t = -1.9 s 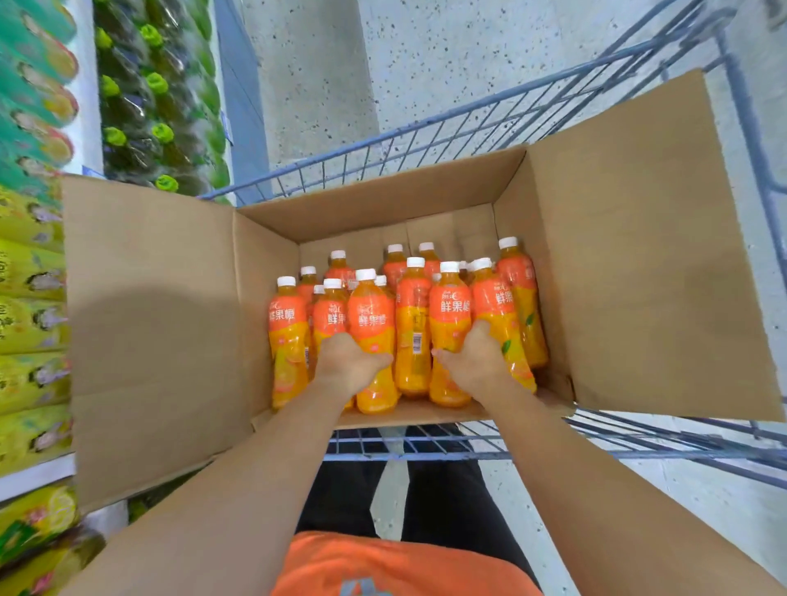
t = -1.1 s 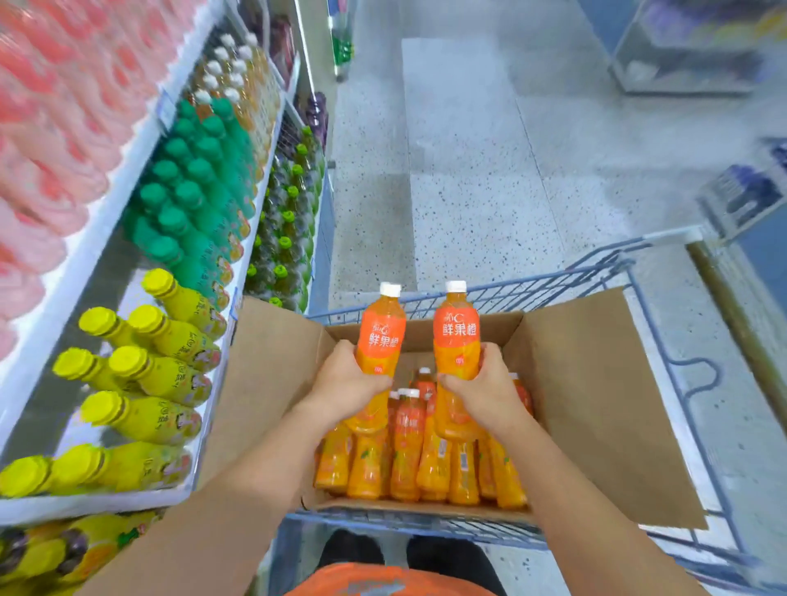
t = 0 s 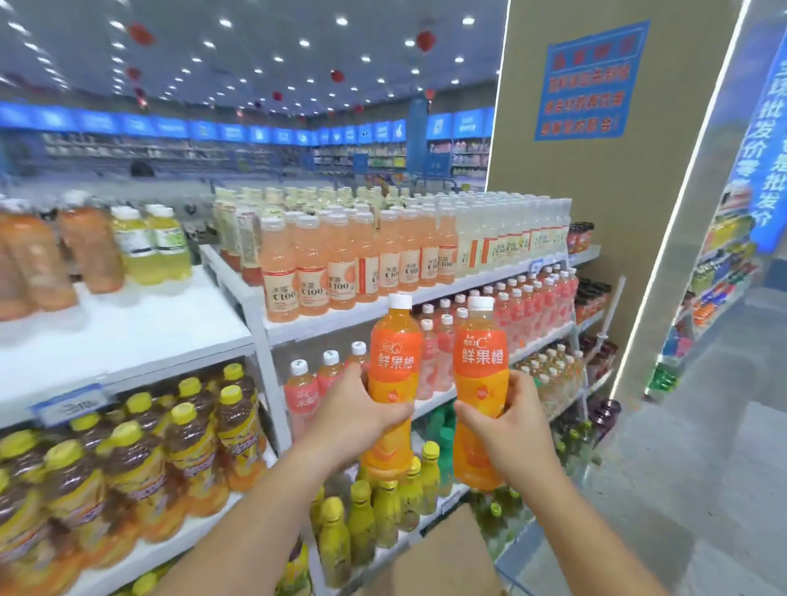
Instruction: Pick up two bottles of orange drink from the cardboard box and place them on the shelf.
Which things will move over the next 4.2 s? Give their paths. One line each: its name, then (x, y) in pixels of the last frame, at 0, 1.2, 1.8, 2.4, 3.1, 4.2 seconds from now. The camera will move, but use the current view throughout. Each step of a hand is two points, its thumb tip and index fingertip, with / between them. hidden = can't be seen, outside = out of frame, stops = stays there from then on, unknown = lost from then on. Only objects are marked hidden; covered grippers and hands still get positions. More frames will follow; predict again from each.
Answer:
orange drink bottle: (392, 386) outside outside outside outside outside
orange drink bottle: (480, 392) outside outside outside outside outside
left hand: (414, 407)/(387, 379) outside outside outside outside outside
right hand: (456, 405)/(486, 378) outside outside outside outside outside

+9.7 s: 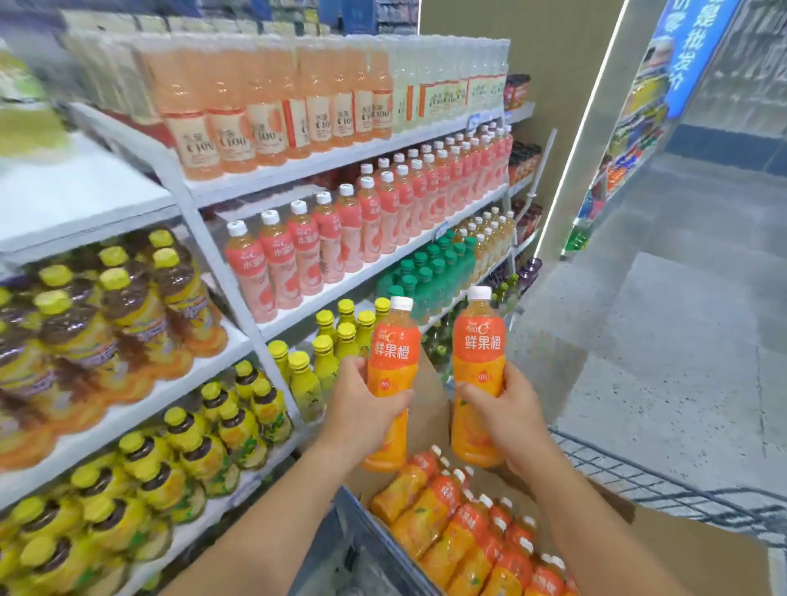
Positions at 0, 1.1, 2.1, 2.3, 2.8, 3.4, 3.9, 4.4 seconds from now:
orange drink bottle: (391, 382) outside outside outside outside outside outside outside
orange drink bottle: (477, 376) outside outside outside outside outside outside outside
left hand: (408, 391)/(373, 368) outside outside outside outside outside outside outside
right hand: (450, 387)/(462, 373) outside outside outside outside outside outside outside

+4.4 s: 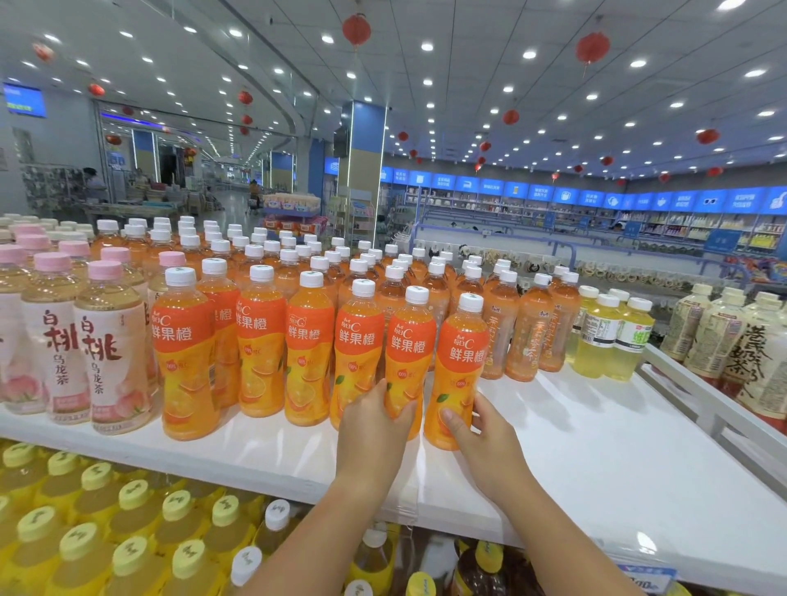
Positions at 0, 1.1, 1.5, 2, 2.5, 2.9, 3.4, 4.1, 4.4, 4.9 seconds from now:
left hand: (416, 395)/(410, 392) (460, 466)/(453, 441) outside/(538, 589) outside unknown
right hand: (444, 408)/(446, 392) (511, 465)/(516, 440) outside unknown

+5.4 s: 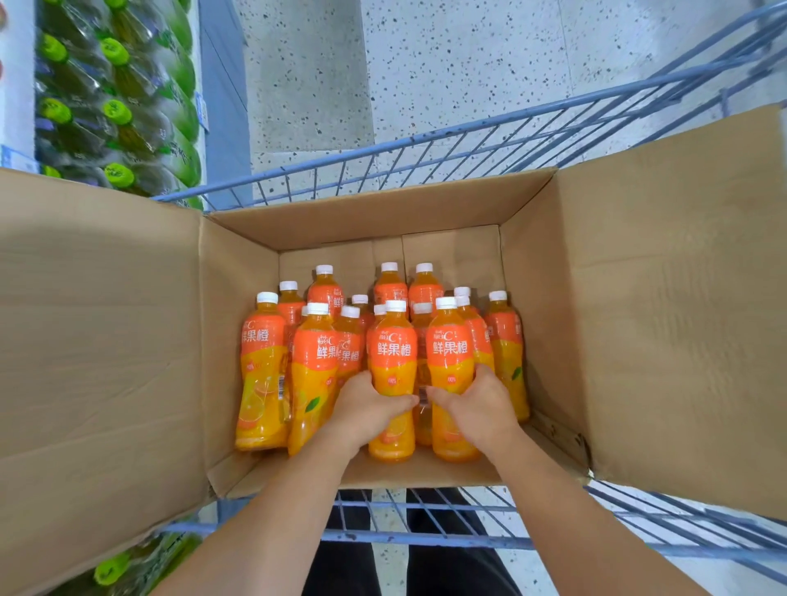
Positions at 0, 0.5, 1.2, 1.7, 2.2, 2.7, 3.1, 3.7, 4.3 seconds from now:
orange drink bottle: (392, 381) (351, 391) hidden hidden hidden hidden hidden hidden hidden
left hand: (420, 397)/(399, 378) (391, 401)/(354, 362) unknown
right hand: (426, 386)/(457, 370) (415, 392)/(432, 356) (350, 466)/(364, 332) unknown

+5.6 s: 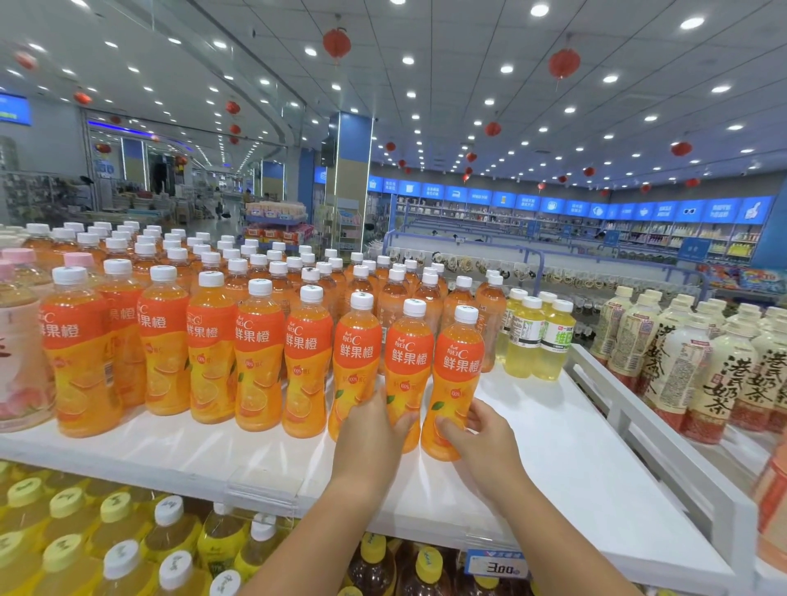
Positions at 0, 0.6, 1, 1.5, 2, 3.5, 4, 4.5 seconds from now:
left hand: (418, 405)/(400, 374) (410, 400)/(404, 387) (408, 412)/(409, 385) (436, 469)/(437, 441) outside unknown
right hand: (439, 418)/(442, 404) (443, 416)/(447, 399) (457, 412)/(450, 409) (519, 495)/(521, 468) outside unknown

